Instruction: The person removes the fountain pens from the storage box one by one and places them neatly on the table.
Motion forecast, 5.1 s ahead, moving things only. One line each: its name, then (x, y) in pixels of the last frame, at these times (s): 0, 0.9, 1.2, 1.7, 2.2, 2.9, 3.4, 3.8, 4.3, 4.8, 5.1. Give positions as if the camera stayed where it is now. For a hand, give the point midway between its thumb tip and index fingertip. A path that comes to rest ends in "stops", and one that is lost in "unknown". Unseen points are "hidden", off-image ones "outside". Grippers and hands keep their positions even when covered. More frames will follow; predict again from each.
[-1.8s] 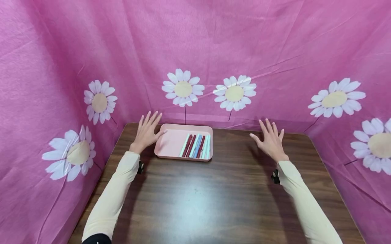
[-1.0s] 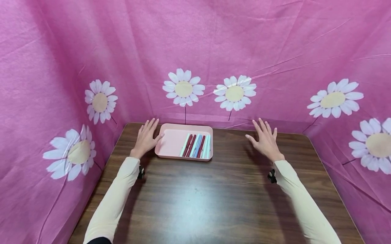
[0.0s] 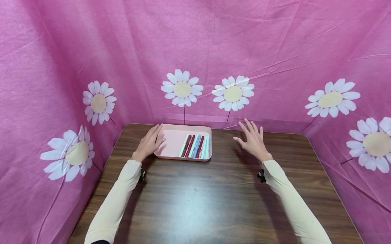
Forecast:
left hand: (166, 131) (162, 134) (160, 134) (160, 136) (160, 136) stops
right hand: (242, 131) (232, 134) (230, 134) (226, 134) (222, 135) (215, 139) (212, 145) stops

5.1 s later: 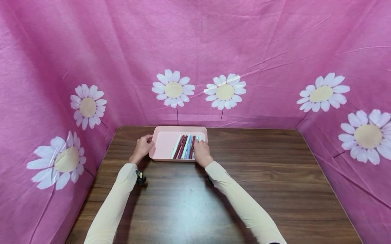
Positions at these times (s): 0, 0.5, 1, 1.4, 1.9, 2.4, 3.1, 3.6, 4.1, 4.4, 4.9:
mint green fountain pen: (202, 146) (200, 146) (196, 139) (199, 137) (211, 135) (218, 138) (219, 142) stops
right hand: (201, 147) (201, 146) (201, 142) (204, 140) (216, 138) (224, 141) (224, 145) (222, 144) (220, 140) (209, 138) (203, 144)

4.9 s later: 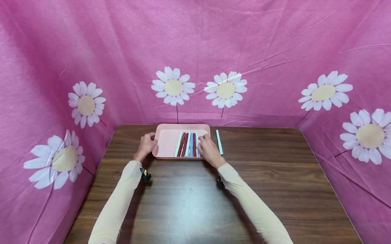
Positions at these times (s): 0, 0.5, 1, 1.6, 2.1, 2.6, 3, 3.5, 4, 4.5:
mint green fountain pen: (197, 144) (198, 144) (198, 144) (198, 143) (196, 139) (196, 133) (204, 130) (214, 132) (221, 135) (224, 138)
right hand: (203, 143) (201, 145) (201, 145) (201, 146) (200, 141) (201, 137) (209, 134) (217, 134) (225, 138) (230, 139)

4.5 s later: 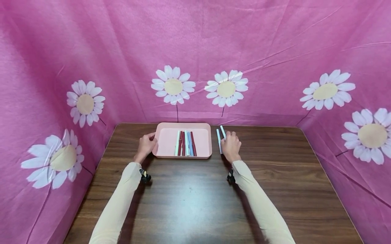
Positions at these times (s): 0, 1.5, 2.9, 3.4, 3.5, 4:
right hand: (230, 139) (226, 136) (207, 136) (200, 139) (198, 141) (194, 144)

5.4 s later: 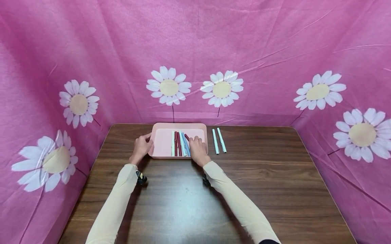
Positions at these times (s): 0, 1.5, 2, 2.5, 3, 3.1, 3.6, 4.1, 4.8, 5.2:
dark red fountain pen: (191, 143) (198, 132) (203, 131) (209, 130) (217, 131) (218, 131) (226, 134) (229, 138) stops
right hand: (195, 144) (202, 136) (206, 133) (214, 133) (220, 132) (222, 133) (229, 135) (233, 139) stops

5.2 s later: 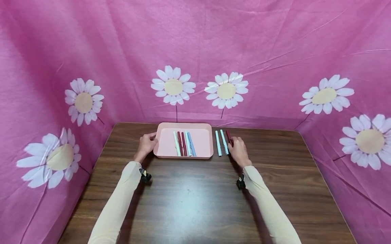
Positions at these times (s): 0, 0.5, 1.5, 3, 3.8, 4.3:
right hand: (235, 142) (236, 141) (228, 136) (204, 142) (197, 145) (195, 145)

